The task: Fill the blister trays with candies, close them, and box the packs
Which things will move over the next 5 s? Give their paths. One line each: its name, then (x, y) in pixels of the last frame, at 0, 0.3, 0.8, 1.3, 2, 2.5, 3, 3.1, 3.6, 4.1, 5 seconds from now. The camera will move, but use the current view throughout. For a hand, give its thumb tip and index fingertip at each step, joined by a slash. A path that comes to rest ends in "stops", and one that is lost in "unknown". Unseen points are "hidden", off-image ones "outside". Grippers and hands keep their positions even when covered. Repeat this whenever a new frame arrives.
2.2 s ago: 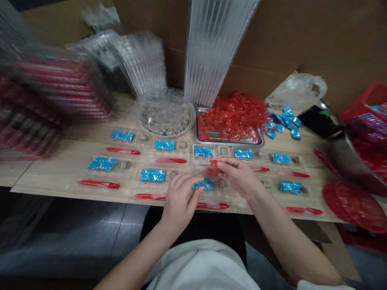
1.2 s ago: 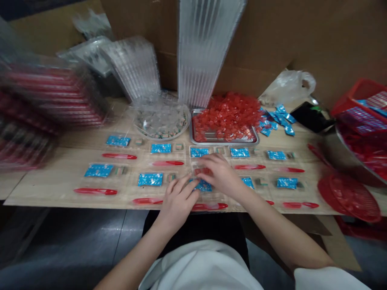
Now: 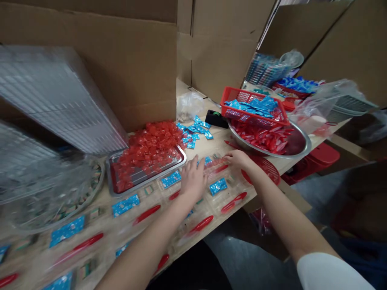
clear five-pocket blister tray: hidden hidden hidden (69, 185) (126, 233) (132, 231) stops
red wrapped candy: (177, 194) (189, 184) (203, 171) stops
red wrapped candy: hidden hidden hidden hidden hidden (127, 224) (142, 222) stops
red wrapped candy: hidden hidden hidden hidden hidden hidden hidden hidden (140, 196) (134, 225) hidden
left hand: (206, 174)/(205, 159) (211, 182)/(207, 169) (111, 231)/(119, 219) (51, 226)/(24, 210) (102, 257)/(105, 239) (126, 275)/(134, 258) (126, 277)/(136, 267) (127, 275)/(136, 267) (128, 274)/(136, 267) (128, 274)/(136, 268) (122, 247)/(123, 232)
right hand: (226, 158)/(225, 162) (226, 160)/(227, 164) (127, 179)/(123, 180) (75, 183)/(83, 182) (144, 166)/(142, 165) (140, 218)/(137, 215) (148, 219)/(149, 216) (147, 192)/(146, 190) (138, 194)/(141, 193) (140, 230)/(137, 229) (132, 230)/(120, 222)

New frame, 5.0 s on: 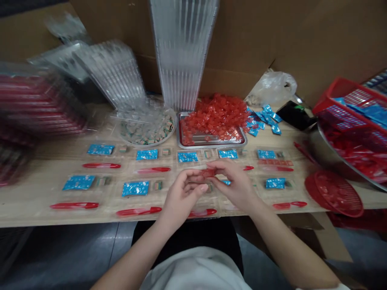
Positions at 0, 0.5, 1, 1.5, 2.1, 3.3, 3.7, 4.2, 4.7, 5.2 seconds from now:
red wrapped candy: (208, 172) (213, 181) (216, 183) (222, 185) (229, 203) (192, 180) stops
red wrapped candy: hidden hidden hidden hidden hidden hidden (195, 135) (190, 173) (189, 175) (188, 177)
left hand: (204, 186)/(200, 176) (212, 186)/(209, 183) (217, 185)/(215, 184) (222, 190)/(219, 186) (224, 201)/(220, 201) (182, 207)/(188, 206) stops
right hand: (211, 178)/(206, 168) (218, 190)/(215, 184) (234, 188)/(231, 189) (343, 192)/(341, 192) (245, 204)/(236, 194) (213, 138)/(212, 139) (200, 138)/(197, 137) (192, 172)/(191, 171) (187, 183)/(183, 187) (189, 181)/(181, 180)

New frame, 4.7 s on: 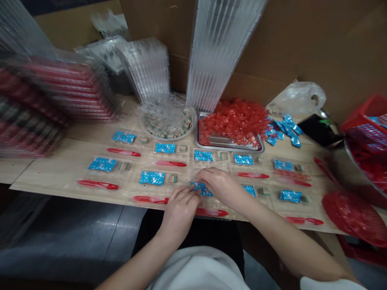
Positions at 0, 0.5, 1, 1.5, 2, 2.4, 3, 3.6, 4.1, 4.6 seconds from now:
red wrapped candy: hidden hidden (211, 141) (208, 159) (211, 168) (206, 165) (208, 172) (218, 171) (218, 173) (221, 175)
left hand: (197, 202)/(202, 201) (197, 201)/(202, 202) (197, 201)/(203, 203) (208, 163)/(208, 157) (211, 173)/(206, 170) (203, 166)/(198, 164) (213, 172)/(203, 167) (215, 173)/(212, 172) (219, 175)/(221, 177) (222, 175)/(217, 181)
right hand: (204, 180)/(199, 183) (204, 179)/(197, 177) (212, 143)/(210, 142) (210, 163)/(208, 162) (211, 173)/(209, 167) (213, 177)/(206, 174) (215, 176)/(212, 172) (222, 176)/(215, 172) (222, 174)/(219, 171) (221, 183)/(219, 173)

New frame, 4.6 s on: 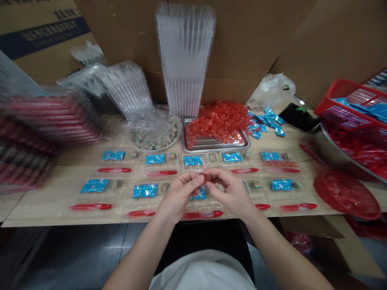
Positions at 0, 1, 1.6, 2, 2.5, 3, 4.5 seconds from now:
red wrapped candy: (204, 176) (198, 181) (187, 189) (186, 179) (186, 175) (187, 180) (190, 179)
left hand: (204, 177)/(202, 183) (197, 182)/(195, 186) (187, 196)/(189, 197) (187, 209)/(192, 205) (187, 205)/(191, 200) (187, 183)/(188, 186) (192, 201)/(194, 199)
right hand: (206, 185)/(202, 175) (203, 186)/(198, 180) (189, 191)/(188, 187) (186, 181)/(181, 176) (188, 175)/(185, 174) (190, 183)/(188, 180) (190, 180)/(190, 173)

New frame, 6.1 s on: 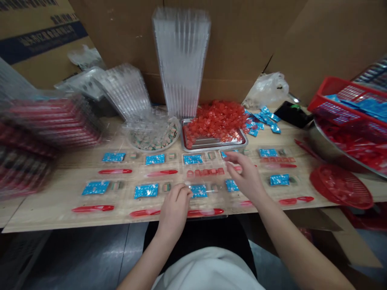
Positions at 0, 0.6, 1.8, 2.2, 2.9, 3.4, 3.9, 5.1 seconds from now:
clear five-pocket blister tray: (205, 172) (213, 186) (247, 165) (241, 162) (242, 164) (238, 160) stops
clear five-pocket blister tray: hidden hidden hidden hidden hidden hidden (152, 119) (198, 176)
red wrapped candy: (220, 171) (240, 195) (261, 165) (254, 160) (252, 163) hidden hidden hidden
red wrapped candy: (213, 172) (226, 190) (254, 166) (248, 161) (247, 163) hidden hidden hidden
red wrapped candy: (205, 172) (212, 186) (246, 166) (240, 162) (241, 163) hidden hidden hidden
red wrapped candy: (198, 172) (199, 181) (239, 166) (233, 163) (235, 164) hidden hidden (235, 163)
red wrapped candy: (190, 173) (189, 177) (232, 166) (226, 163) hidden hidden hidden (228, 164)
left hand: (189, 194)/(191, 194) (186, 191)/(178, 172) (231, 164)/(228, 163) (222, 155)/(216, 149) (227, 174)/(234, 167) (187, 169)/(189, 164) (179, 187)/(187, 186) (197, 169)/(202, 167)
right hand: (228, 165)/(223, 154) (236, 190)/(233, 185) (266, 169)/(259, 165) (261, 160)/(258, 158) (255, 165)/(251, 163) (244, 157)/(241, 158) (166, 114)/(164, 114) (213, 134)/(210, 134)

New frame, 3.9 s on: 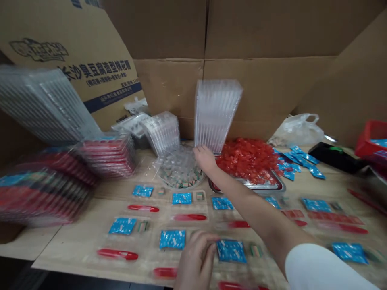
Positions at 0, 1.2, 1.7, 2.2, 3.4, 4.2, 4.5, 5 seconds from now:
clear five-pocket blister tray: (181, 155) (232, 229) (233, 236) stops
red wrapped candy: hidden hidden (236, 178) (245, 213) (249, 238) stops
red wrapped candy: hidden hidden hidden hidden (236, 184) (232, 232) (240, 238) (240, 238)
red wrapped candy: hidden hidden hidden hidden hidden hidden (225, 179) (258, 192)
left hand: (214, 246)/(222, 244) (232, 220)/(237, 218) (236, 267)/(243, 254) (248, 219)/(241, 218) (240, 278)/(249, 273) (239, 278)/(248, 278) (239, 281)/(247, 274) (217, 179)/(217, 182)
right hand: (196, 152)/(193, 152) (243, 175)/(238, 175) (238, 178)/(236, 169) (251, 218)/(247, 206) (239, 186)/(237, 182) (239, 242)/(227, 232) (227, 181)/(225, 177) (260, 197)/(264, 174)

